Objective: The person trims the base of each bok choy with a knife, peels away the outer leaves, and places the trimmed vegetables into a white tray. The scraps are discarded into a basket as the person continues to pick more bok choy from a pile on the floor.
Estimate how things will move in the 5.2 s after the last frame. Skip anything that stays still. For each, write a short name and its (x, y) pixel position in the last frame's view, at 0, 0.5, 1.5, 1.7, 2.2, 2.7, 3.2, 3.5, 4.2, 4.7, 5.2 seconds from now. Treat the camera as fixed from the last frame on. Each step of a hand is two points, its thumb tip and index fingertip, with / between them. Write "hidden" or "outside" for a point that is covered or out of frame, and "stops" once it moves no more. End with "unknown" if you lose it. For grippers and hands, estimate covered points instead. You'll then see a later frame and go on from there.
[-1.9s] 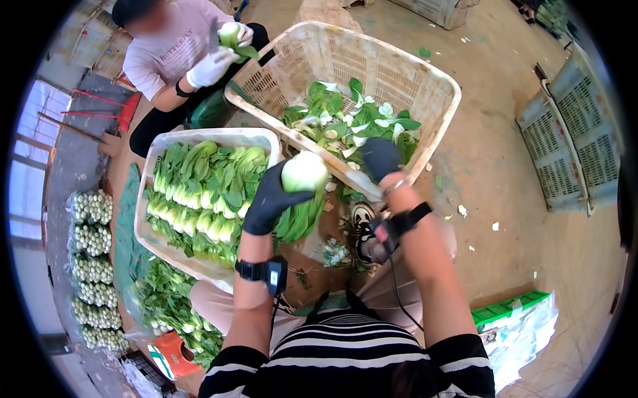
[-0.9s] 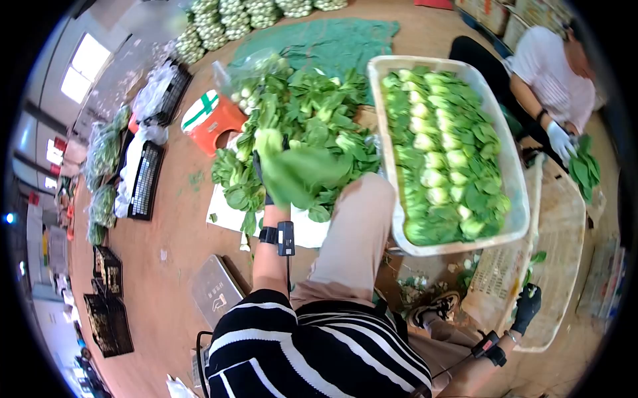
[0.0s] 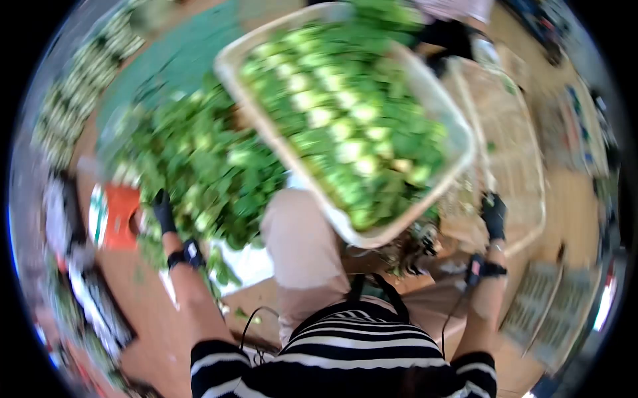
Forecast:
steel knife: hidden (500, 176) (525, 190) (519, 195) (517, 208) (549, 189) (540, 198) (548, 197) (543, 196) (533, 196) (545, 214)
bok choy: hidden (438, 149) (503, 182) (512, 189) (525, 181) (508, 209) (515, 223) (508, 213) (514, 209) (507, 227) (510, 212)
left hand: (167, 189)/(166, 187) (452, 136)/(449, 124) (500, 195)/(509, 167) (507, 200)/(518, 176) (523, 191)/(530, 168) (526, 187)/(519, 188) (525, 210)/(519, 201) (515, 218)/(514, 201) (521, 213)/(522, 189) (517, 212)/(509, 208) (512, 224)/(516, 198)
right hand: (485, 195)/(485, 191) (495, 185)/(499, 179) (521, 211)/(528, 204) (521, 215)/(522, 215) (514, 219)/(512, 224) (537, 208)/(544, 198) (533, 218)/(528, 212) (539, 218)/(539, 213) (537, 212)/(532, 206) (529, 218)/(522, 207) (534, 213)/(543, 206)

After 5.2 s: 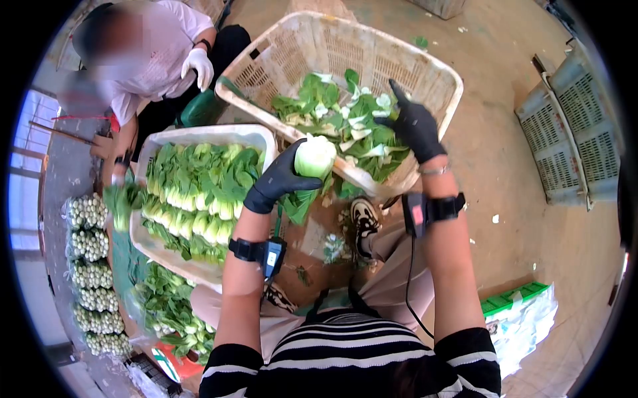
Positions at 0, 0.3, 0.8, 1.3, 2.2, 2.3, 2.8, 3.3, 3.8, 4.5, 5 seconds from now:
steel knife: (397, 94) (295, 154) (304, 148) (364, 119) (362, 100) (360, 105) (352, 120) (330, 131) (305, 145) (265, 161) (297, 166)
bok choy: (310, 171) (305, 158) (308, 162) (281, 150) (264, 163) (261, 177) (200, 326) hidden hidden hidden hidden
bok choy: hidden hidden hidden hidden hidden hidden hidden hidden (249, 190) (272, 215) (299, 168)
left hand: (321, 182)/(316, 141) (325, 164)/(310, 137) (328, 171)/(321, 145) (313, 152)/(300, 114) (307, 153)/(285, 122) (299, 167)/(282, 140) (195, 329)/(195, 326) (184, 265)/(182, 253) (257, 197)/(259, 192) (279, 226)/(276, 187) (314, 175)/(298, 151)
right hand: (374, 114)/(384, 88) (336, 154)/(337, 151) (337, 154)/(342, 152) (363, 127)/(371, 120) (362, 121)/(371, 110) (350, 131)/(352, 126) (353, 134)/(348, 135) (316, 176)/(307, 176) (310, 167)/(302, 168) (269, 212)/(264, 189) (332, 170)/(334, 164)

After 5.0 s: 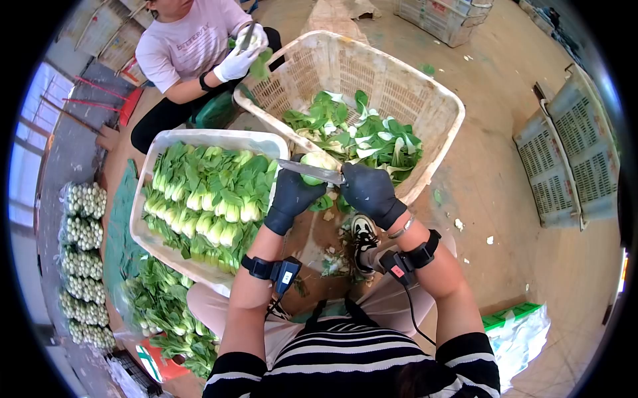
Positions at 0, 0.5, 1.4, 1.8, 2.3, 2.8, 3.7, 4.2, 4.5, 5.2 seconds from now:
steel knife: (313, 172) (394, 141) (369, 118) (374, 118) (370, 150) (333, 153) (345, 144) (349, 141) (362, 132) (357, 108)
bok choy: (315, 174) (316, 142) (343, 184) (326, 186) (333, 207) (326, 230) (180, 274) (195, 326) (198, 315) (198, 315)
left hand: (328, 182)/(316, 158) (334, 144)/(311, 120) (355, 153)/(356, 151) (339, 185)/(337, 151) (334, 216)/(359, 197) (322, 202)/(355, 195) (146, 278)/(152, 262) (189, 340)/(194, 335) (163, 331)/(163, 330) (157, 317)/(156, 316)
right hand: (345, 178)/(347, 173) (402, 155)/(406, 160) (367, 158)/(369, 153) (373, 163)/(371, 139) (378, 160)/(375, 144) (348, 191)/(344, 185) (386, 148)/(390, 142) (353, 156)/(362, 160) (364, 151)/(370, 153) (361, 129)/(372, 127)

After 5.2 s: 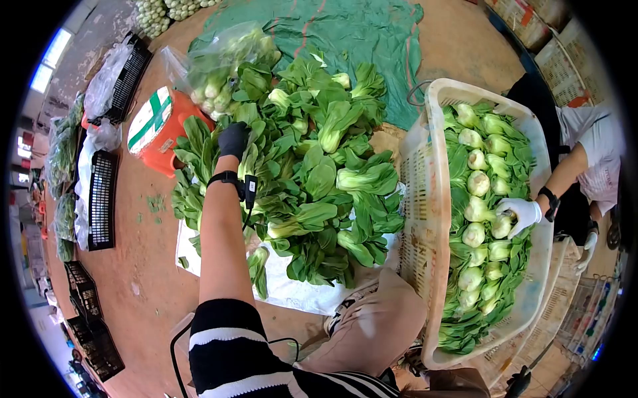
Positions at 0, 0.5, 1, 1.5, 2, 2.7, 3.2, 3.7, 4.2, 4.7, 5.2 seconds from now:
steel knife: (538, 357) (525, 369) (522, 375) (538, 374) (540, 366) (536, 383) (529, 377) (522, 383) (533, 387) (532, 392) (531, 394)
bok choy: hidden hidden hidden (519, 340) (512, 315) outside (525, 382) (528, 384) (519, 392) outside outside
left hand: (248, 128)/(246, 124) (216, 124)/(215, 129) (471, 340)/(475, 323) (511, 364)/(515, 354) (510, 312)/(504, 298) outside/(528, 380) (518, 380)/(530, 367) (523, 382)/(533, 371) (528, 383)/(530, 373) (546, 369)/(557, 354) (539, 363)/(545, 358)
right hand: (527, 363)/(525, 365) (513, 374)/(509, 373) (497, 385)/(509, 372) (526, 382)/(531, 379) (526, 379)/(530, 373) outside/(523, 386) (518, 388)/(518, 388) (514, 389)/(512, 389) (523, 393)/(528, 387) outside/(522, 392) outside/(525, 390)

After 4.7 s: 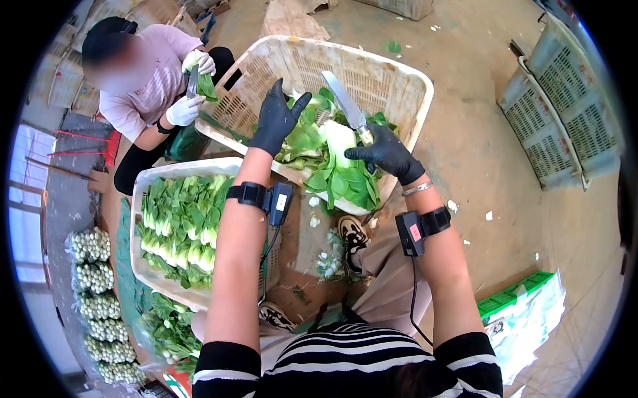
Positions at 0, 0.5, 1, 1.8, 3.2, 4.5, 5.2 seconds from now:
steel knife: (349, 107) (351, 111) (334, 104) (297, 131) (247, 201) (358, 103) (285, 163)
bok choy: (343, 163) (339, 175) (276, 214) (187, 346) hidden hidden hidden
bok choy: hidden hidden hidden hidden (261, 227) (336, 144) (295, 151)
left hand: (307, 95)/(285, 84) (303, 116)/(297, 105) (260, 199)/(282, 171) (186, 351)/(183, 345) (248, 232)/(239, 198) (306, 102)/(289, 90) (304, 165)/(284, 149)
right hand: (348, 150)/(349, 136) (347, 160)/(342, 134) (320, 155)/(318, 146) (302, 164)/(305, 159) (265, 230)/(261, 203) (338, 151)/(362, 108) (322, 169)/(320, 161)

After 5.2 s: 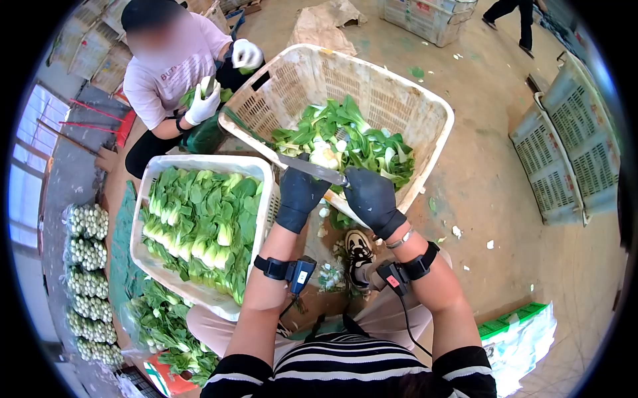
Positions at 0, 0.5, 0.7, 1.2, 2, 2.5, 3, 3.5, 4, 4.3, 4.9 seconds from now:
steel knife: (315, 170) (337, 166) (347, 157) (376, 132) (301, 165) (278, 182) (333, 156) (326, 163) (311, 189) (325, 155) (353, 134)
bok choy: (323, 160) (331, 160) (322, 152) (339, 155) hidden hidden hidden hidden hidden hidden hidden
bok choy: hidden hidden hidden hidden (217, 227) (255, 192) (319, 205) (327, 212) (311, 215) (312, 202) (314, 196)
left hand: (330, 174)/(312, 157) (337, 169)/(321, 153) (330, 163)/(314, 142) (353, 148)/(338, 128) (228, 232)/(217, 230) (267, 216)/(274, 202) (326, 203)/(314, 175) (330, 214)/(311, 181) (322, 216)/(318, 187) (329, 204)/(325, 179) (327, 205)/(330, 176)
right hand: (349, 181)/(349, 173) (366, 172)/(368, 168) (393, 172)/(396, 174) (368, 159)/(384, 129) (307, 190)/(309, 170) (278, 226)/(283, 206) (330, 180)/(336, 196) (337, 199)/(331, 184) (325, 210)/(321, 188) (337, 194)/(339, 171) (366, 157)/(372, 142)

